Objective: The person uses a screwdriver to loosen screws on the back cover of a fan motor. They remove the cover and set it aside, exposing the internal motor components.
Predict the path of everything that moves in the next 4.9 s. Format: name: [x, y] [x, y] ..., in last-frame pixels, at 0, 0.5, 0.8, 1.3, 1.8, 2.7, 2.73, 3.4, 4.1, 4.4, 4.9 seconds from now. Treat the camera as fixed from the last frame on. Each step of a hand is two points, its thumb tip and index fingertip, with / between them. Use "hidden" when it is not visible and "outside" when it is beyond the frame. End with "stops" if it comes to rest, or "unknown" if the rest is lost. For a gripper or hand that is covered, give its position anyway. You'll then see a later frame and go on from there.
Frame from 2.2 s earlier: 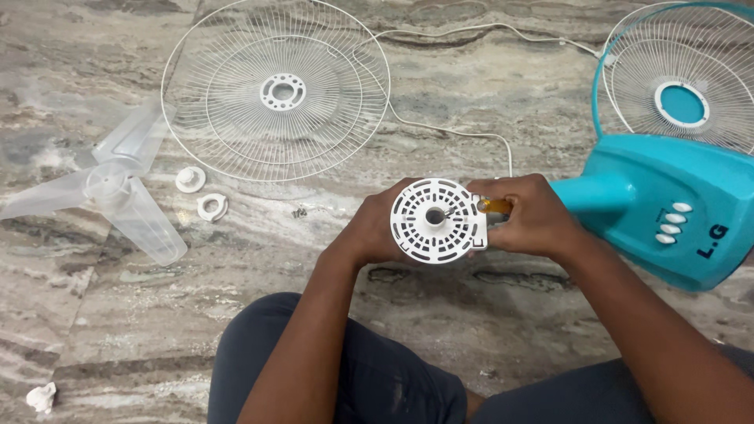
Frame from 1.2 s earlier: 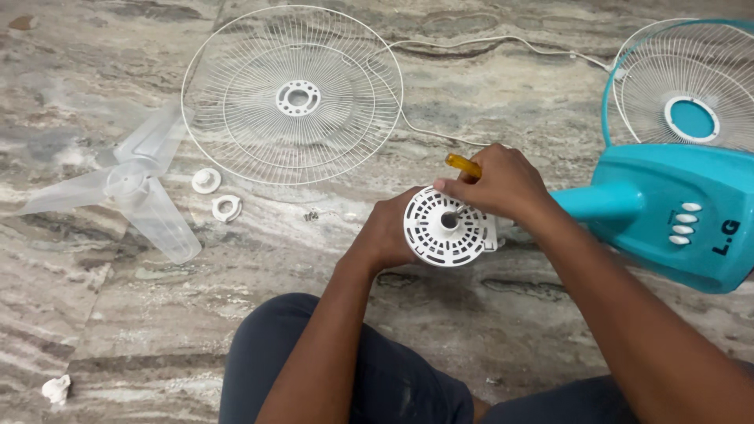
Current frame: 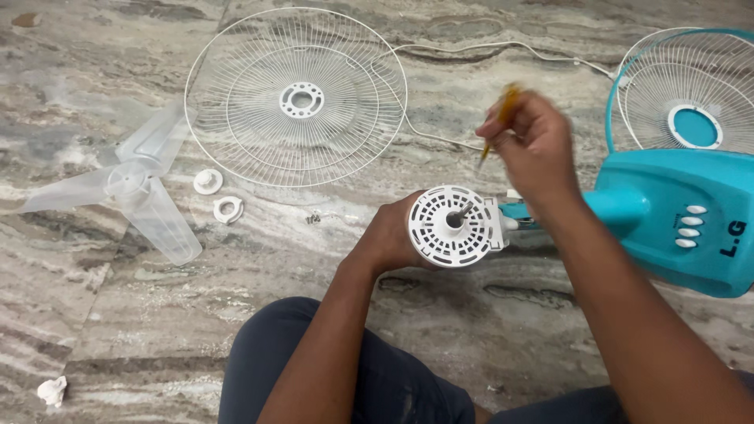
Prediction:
yellow-handled screwdriver: [500, 120] [467, 158] [462, 161] [462, 159] [465, 169] [492, 181] [491, 182] [466, 189] [468, 175] [513, 177] [487, 261]
left hand: [447, 265]/[440, 199] [449, 264]/[444, 207] [449, 264]/[444, 203] [448, 266]/[442, 205] [453, 260]/[446, 208] [451, 265]/[446, 199] [451, 264]/[446, 199] [452, 259]/[446, 211] [449, 268]/[442, 209] [452, 273]/[444, 201] [458, 281]/[441, 195]
right hand: [483, 125]/[490, 120] [453, 156]/[469, 146] [439, 170]/[453, 155] [441, 167]/[455, 159] [458, 162]/[457, 160] [460, 196]/[492, 215] [459, 198]/[492, 216] [438, 201]/[463, 201] [436, 204]/[472, 201] [487, 184]/[502, 191] [452, 298]/[480, 209]

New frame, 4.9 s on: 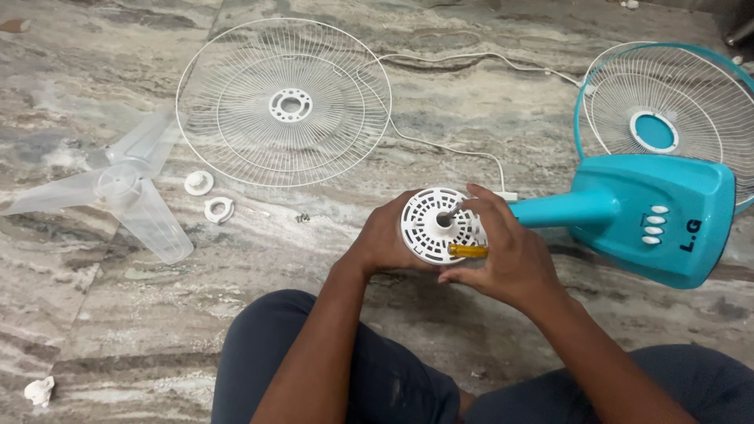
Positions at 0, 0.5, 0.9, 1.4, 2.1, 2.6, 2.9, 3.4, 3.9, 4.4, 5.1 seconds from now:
yellow-handled screwdriver: [470, 251] [476, 244] [474, 243] [487, 231] [486, 223] [491, 215] [492, 230] [493, 223] [491, 229] [489, 229] [486, 224]
left hand: [444, 271]/[427, 192] [442, 273]/[438, 206] [442, 270]/[439, 209] [445, 266]/[438, 213] [446, 278]/[433, 215] [442, 273]/[434, 211] [445, 269]/[433, 213] [442, 278]/[435, 216] [444, 270]/[438, 213] [441, 275]/[421, 204] [440, 256]/[410, 220]
right hand: [439, 286]/[463, 203] [443, 287]/[463, 198] [443, 290]/[464, 197] [445, 285]/[464, 189] [456, 281]/[460, 192] [460, 273]/[458, 189] [450, 282]/[468, 202] [463, 280]/[466, 203] [457, 285]/[461, 200] [455, 286]/[458, 201] [452, 272]/[462, 199]

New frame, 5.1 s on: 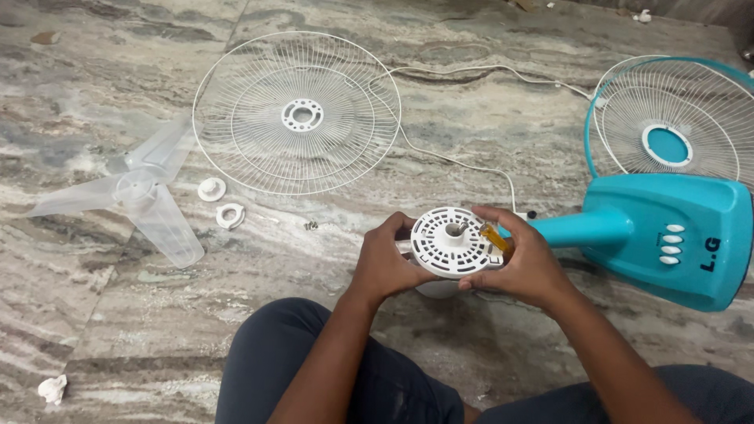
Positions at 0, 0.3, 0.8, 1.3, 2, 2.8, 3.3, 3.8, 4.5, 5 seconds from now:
yellow-handled screwdriver: [496, 239] [511, 205] [480, 183] [476, 185] [472, 193] [516, 200] [513, 234] [515, 235] [519, 230] [530, 228]
round white slotted motor cover: [454, 240] [454, 242] [458, 245] [460, 249] [461, 256] [457, 247] [458, 246] [458, 251] [455, 243] [456, 235]
turquoise fan body with white motor housing: [594, 228] [596, 227] [597, 230] [598, 232] [600, 233] [604, 233] [609, 236] [613, 244] stops
left hand: [448, 270]/[419, 233] [451, 275]/[419, 231] [457, 278]/[421, 235] [455, 281]/[423, 235] [453, 281]/[427, 238] [447, 274]/[426, 229] [444, 274]/[429, 218] [442, 287]/[433, 208] [436, 276]/[424, 202] [435, 273]/[419, 195]
right hand: [461, 287]/[472, 212] [508, 235]/[505, 198] [474, 176]/[490, 163] [463, 179]/[488, 167] [468, 180]/[481, 172] [492, 209]/[491, 209] [489, 289]/[480, 222] [492, 292]/[481, 221] [492, 279]/[485, 218] [496, 280]/[487, 216]

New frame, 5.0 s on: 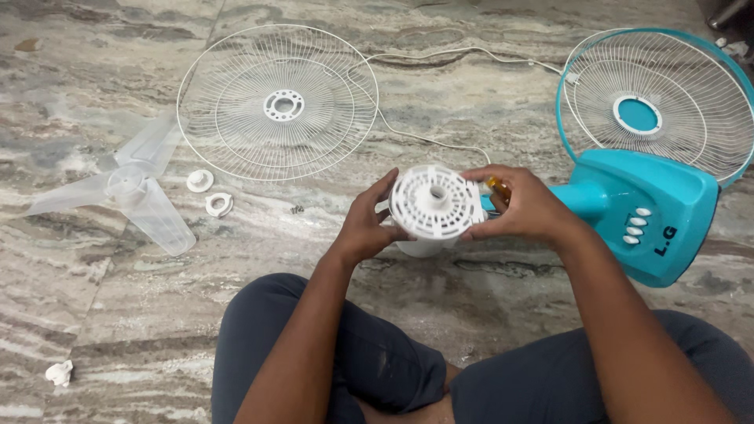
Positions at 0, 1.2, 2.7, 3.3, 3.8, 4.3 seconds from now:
yellow-handled screwdriver: [500, 188] [511, 193] [487, 211] [472, 206] [449, 219] [458, 214]
round white slotted motor cover: [434, 201] [446, 179] [436, 196] [422, 188] [413, 185] [419, 168]
left hand: [416, 239]/[398, 167] [415, 228]/[402, 167] [444, 233]/[420, 176] [434, 213]/[407, 160] [404, 185]/[395, 169] [391, 188]/[404, 185]
right hand: [470, 239]/[461, 182] [461, 223]/[486, 173] [444, 237]/[472, 190] [432, 227]/[459, 177] [433, 217]/[437, 185] [431, 211]/[441, 210]

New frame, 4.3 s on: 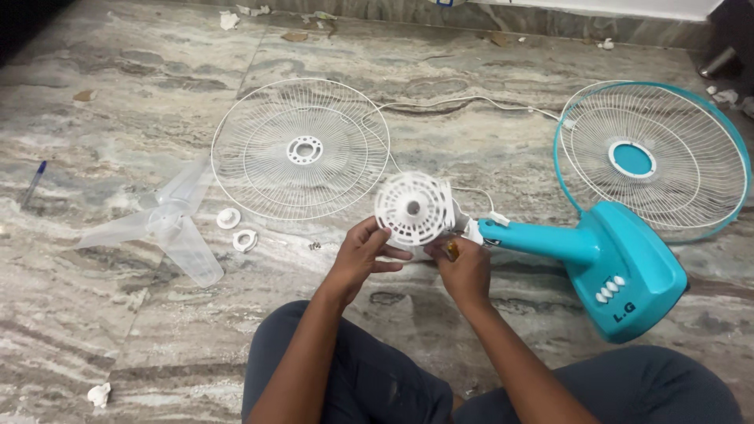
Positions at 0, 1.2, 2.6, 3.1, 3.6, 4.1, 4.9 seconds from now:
round white slotted motor cover: [413, 208] [284, 261] [291, 262] [279, 259] [269, 224] [276, 211] [267, 202]
turquoise fan body with white motor housing: [565, 244] [562, 245] [545, 232] [550, 235] [553, 236] [546, 230] [544, 235]
white wire fan grille: [304, 150] [304, 150] [300, 121] stops
left hand: [386, 228]/[400, 225] [267, 287]/[246, 274] [317, 207]/[275, 166] [292, 288]/[270, 238] [282, 251]/[256, 218] [292, 240]/[262, 204] [267, 221]/[258, 206]

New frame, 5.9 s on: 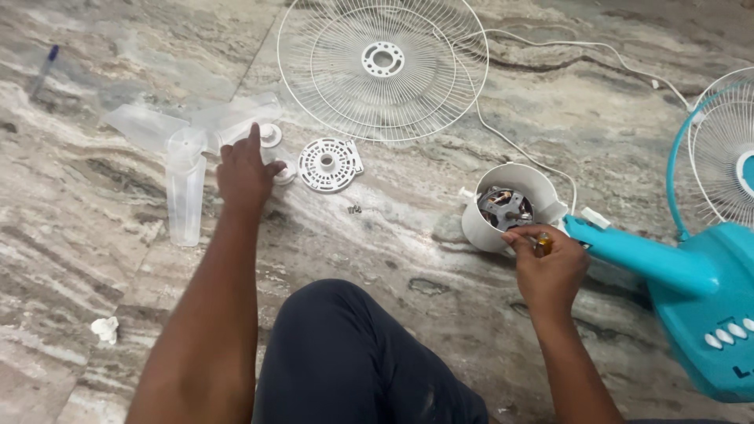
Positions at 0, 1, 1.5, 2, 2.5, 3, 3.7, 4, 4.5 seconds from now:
yellow-handled screwdriver: [542, 244] [533, 244] [594, 243] [553, 244] [576, 243] [577, 233] [555, 215] [558, 215] [571, 213]
turquoise fan body with white motor housing: [673, 269] [677, 272] [672, 269] [658, 268] [662, 268] [658, 274] [659, 270] [663, 268] [667, 271]
translucent three-blade fan propeller: [186, 146] [218, 151] stops
white plastic blade cap: [269, 135] [303, 139] stops
white plastic ring nut: [284, 172] [313, 175] stops
left hand: [286, 168]/[254, 126] [485, 235]/[484, 189] [469, 233]/[469, 194] [478, 243]/[469, 192] [477, 251]/[459, 180] [475, 258]/[454, 176] [476, 260]/[458, 184] [476, 256]/[458, 192] [474, 258]/[457, 195]
right hand: [510, 232]/[516, 232] [509, 242]/[527, 229] [574, 230]/[573, 218] [525, 239]/[537, 228] [574, 218]/[567, 217] [550, 254]/[558, 211] [546, 253]/[555, 221] [547, 257]/[547, 223] [551, 257]/[554, 222]

